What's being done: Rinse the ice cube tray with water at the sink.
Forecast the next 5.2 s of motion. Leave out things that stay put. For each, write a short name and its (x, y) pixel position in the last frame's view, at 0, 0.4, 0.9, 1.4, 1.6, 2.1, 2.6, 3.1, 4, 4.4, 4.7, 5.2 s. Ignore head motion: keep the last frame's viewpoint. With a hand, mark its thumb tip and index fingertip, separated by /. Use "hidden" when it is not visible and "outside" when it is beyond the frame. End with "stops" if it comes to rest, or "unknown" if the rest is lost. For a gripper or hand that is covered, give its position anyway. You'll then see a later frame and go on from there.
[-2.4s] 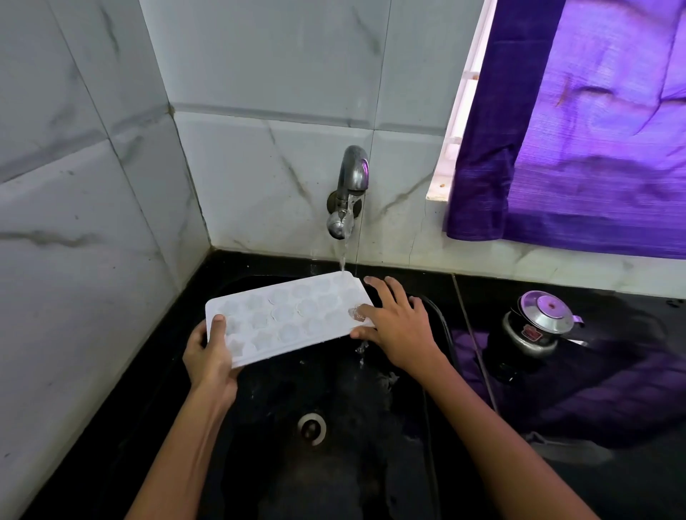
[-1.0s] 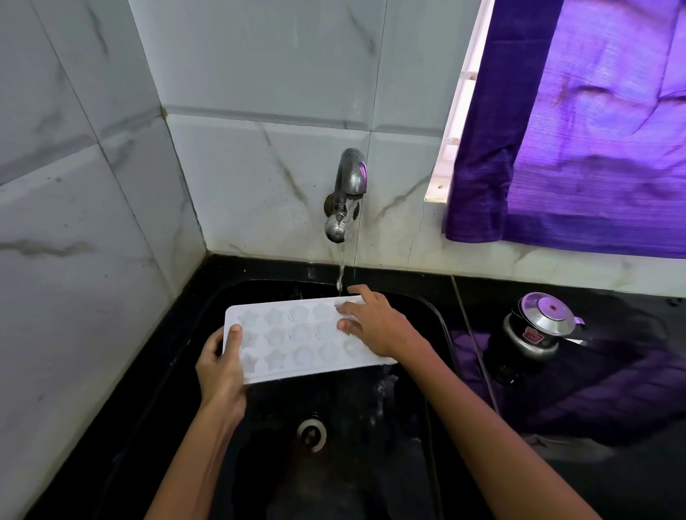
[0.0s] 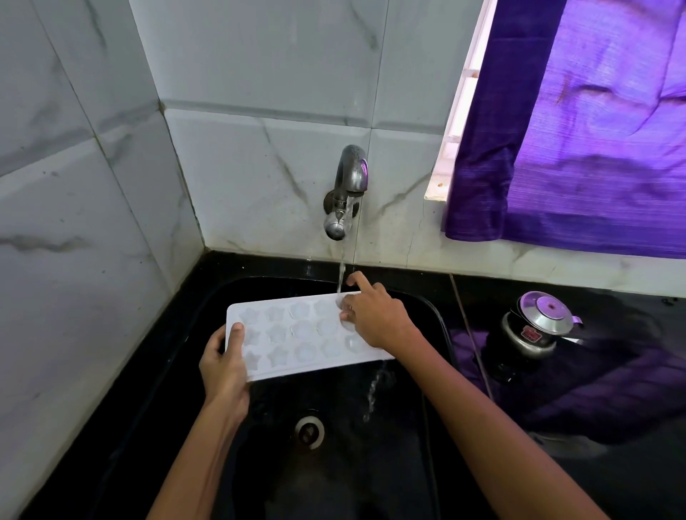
white plastic ice cube tray: (307, 335) (308, 336) (301, 329) (300, 328) (303, 331) (301, 328) (299, 322) (297, 322) (313, 327) (319, 332) stops
left hand: (240, 323)/(238, 320) (240, 324)/(238, 321) (231, 323)/(230, 321) (234, 319)/(231, 318) (236, 324)/(234, 322) (235, 322)/(233, 320) (233, 319)/(231, 317) (232, 318)/(231, 318) (248, 318)/(245, 316) (256, 317)/(253, 315) stops
right hand: (349, 313)/(343, 302) (355, 319)/(342, 305) (339, 312)/(341, 313) (339, 326)/(340, 319) (343, 327)/(346, 322) (355, 332)/(339, 307) (339, 341)/(339, 325) (339, 339)/(340, 320) (337, 335)/(348, 315) (328, 314)/(331, 306) (328, 311)/(331, 306) (330, 314)/(339, 307)

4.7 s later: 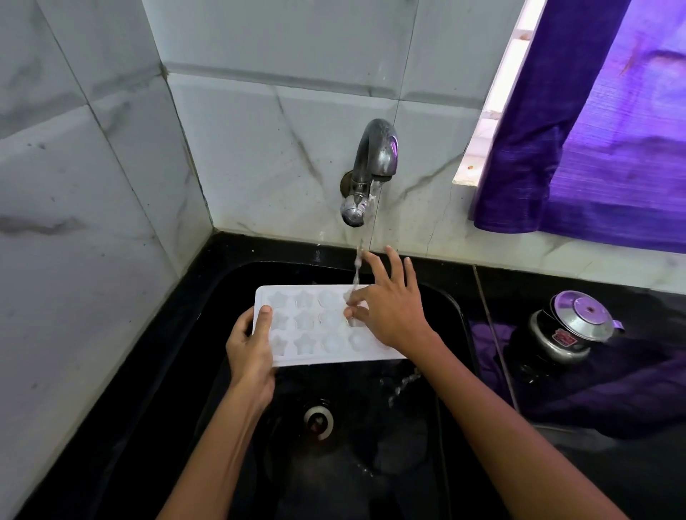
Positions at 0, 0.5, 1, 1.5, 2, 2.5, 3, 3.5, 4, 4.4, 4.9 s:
white plastic ice cube tray: (333, 325) (336, 325) (341, 318) (337, 316) (328, 295) (331, 300) (358, 314) (360, 323) (355, 327) (355, 317) (362, 309)
left hand: (267, 306)/(265, 303) (268, 308)/(266, 304) (274, 300)/(270, 296) (270, 298)/(267, 296) (257, 289)/(255, 288) (262, 289)/(259, 287) (290, 295)/(288, 292) (291, 303)/(289, 299) (287, 305)/(286, 300) (281, 298)/(279, 294) (292, 289)/(289, 285)
right hand: (342, 305)/(345, 299) (344, 309)/(355, 302) (346, 329)/(361, 317) (348, 325)/(351, 315) (341, 326)/(343, 304) (343, 333)/(354, 316) (354, 317)/(368, 309) (339, 310)/(352, 300) (335, 315)/(342, 308) (328, 331)/(335, 315) (340, 317)/(352, 308)

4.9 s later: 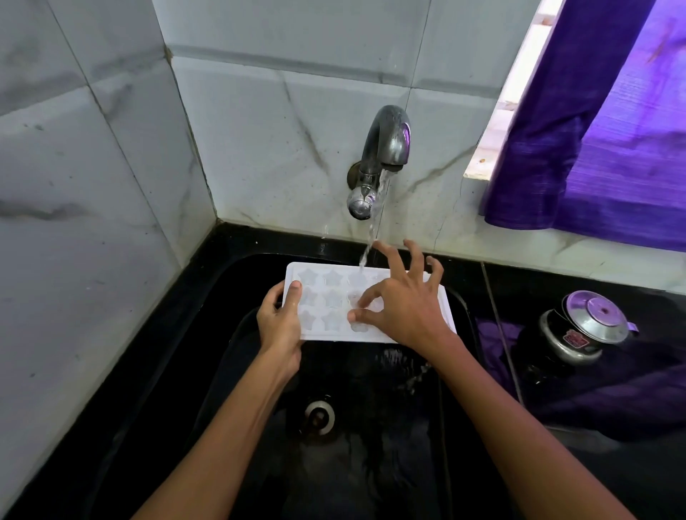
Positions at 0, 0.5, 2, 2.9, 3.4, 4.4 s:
white plastic ice cube tray: (367, 305) (371, 301) (392, 306) (387, 325) (385, 318) (391, 310)
left hand: (296, 282)/(293, 278) (303, 280)/(300, 278) (322, 279)/(323, 277) (314, 302)/(318, 293) (308, 298)/(312, 287) (320, 289)/(323, 282)
right hand: (344, 312)/(357, 303) (351, 311)/(358, 302) (346, 295)/(358, 287) (333, 307)/(349, 298) (329, 303)/(347, 299) (339, 315)/(350, 305)

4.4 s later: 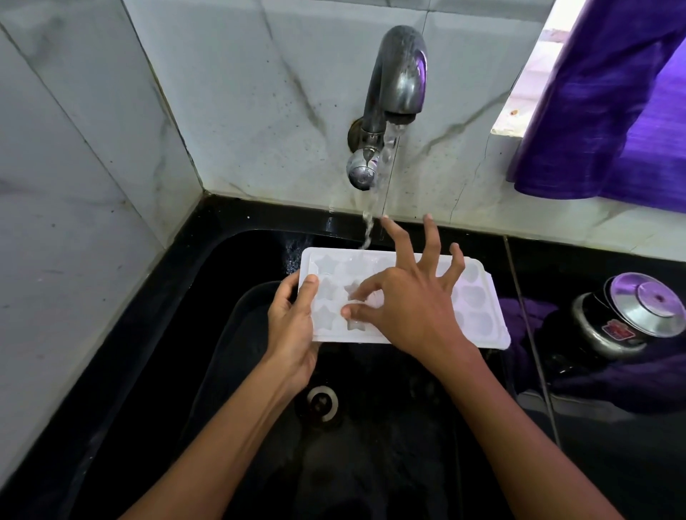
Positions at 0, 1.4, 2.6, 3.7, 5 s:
white plastic ice cube tray: (398, 298) (396, 286) (425, 319) (420, 305) (404, 288)
left hand: (314, 275)/(318, 266) (318, 265)/(316, 259) (342, 286)/(349, 284) (329, 273)/(340, 288) (317, 261)/(326, 273)
right hand: (336, 306)/(350, 293) (351, 328)/(354, 305) (337, 292)/(350, 283) (328, 311)/(345, 297) (328, 320)/(331, 319)

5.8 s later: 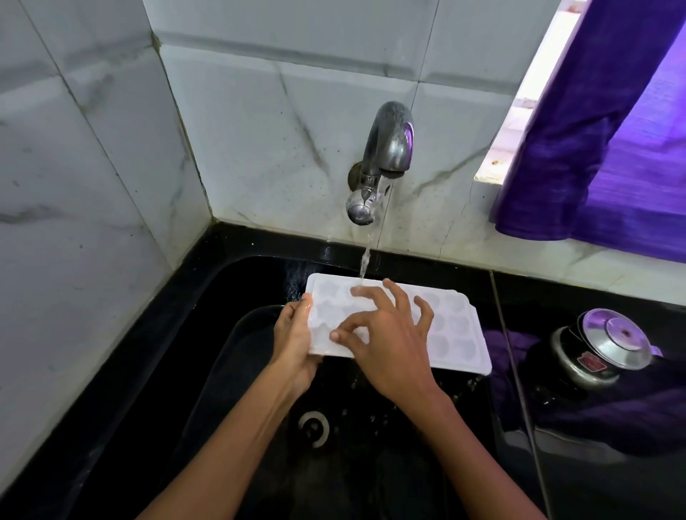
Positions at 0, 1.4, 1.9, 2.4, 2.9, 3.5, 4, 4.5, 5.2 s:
white plastic ice cube tray: (393, 323) (334, 320) (328, 319) (328, 331) (336, 349) (344, 413) (340, 451) (337, 464) (355, 448)
left hand: (310, 294)/(319, 305) (247, 292)/(265, 301) (243, 293)/(258, 301) (237, 302)/(255, 308) (239, 314)/(259, 318) (270, 384)/(277, 397) (264, 432)/(271, 445) (254, 443)/(260, 452) (236, 434)/(233, 445)
right hand: (332, 329)/(334, 334) (342, 202)/(348, 194) (347, 191)/(342, 189) (405, 270)/(408, 260) (429, 367)/(411, 364) (426, 430)/(413, 420) (418, 466)/(406, 455) (415, 497)/(415, 478) (467, 474)/(481, 491)

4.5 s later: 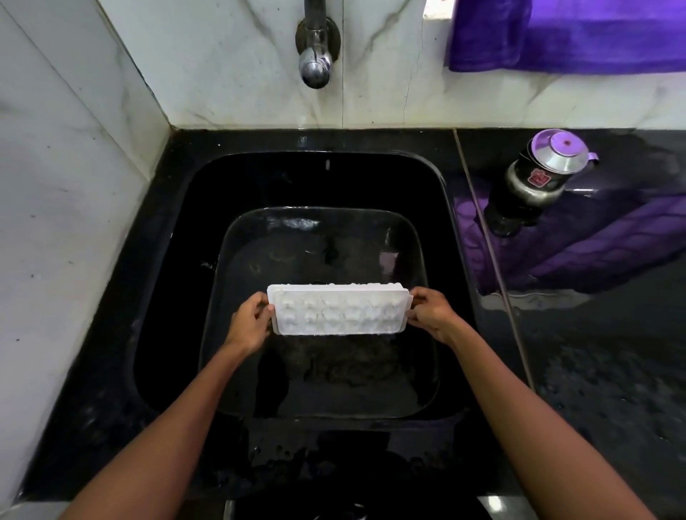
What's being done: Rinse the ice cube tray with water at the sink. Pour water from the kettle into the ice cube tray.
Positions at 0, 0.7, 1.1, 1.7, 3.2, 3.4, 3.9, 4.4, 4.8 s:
white plastic ice cube tray: (340, 309) (344, 263) (339, 310) (333, 299) (383, 375) (500, 428) (639, 312) (623, 299) (613, 297)
left hand: (268, 308)/(274, 311) (246, 276)/(245, 275) (255, 318)/(250, 323) (242, 315)/(241, 319) (222, 394)/(204, 416) (289, 445)/(295, 469) (520, 307)/(491, 263) (547, 297)/(527, 279) (548, 299)/(520, 280)
right hand: (406, 321)/(403, 305) (436, 271)/(444, 268) (437, 313)/(426, 316) (436, 303)/(430, 308) (532, 359)/(536, 373) (665, 404)/outside outside outside outside

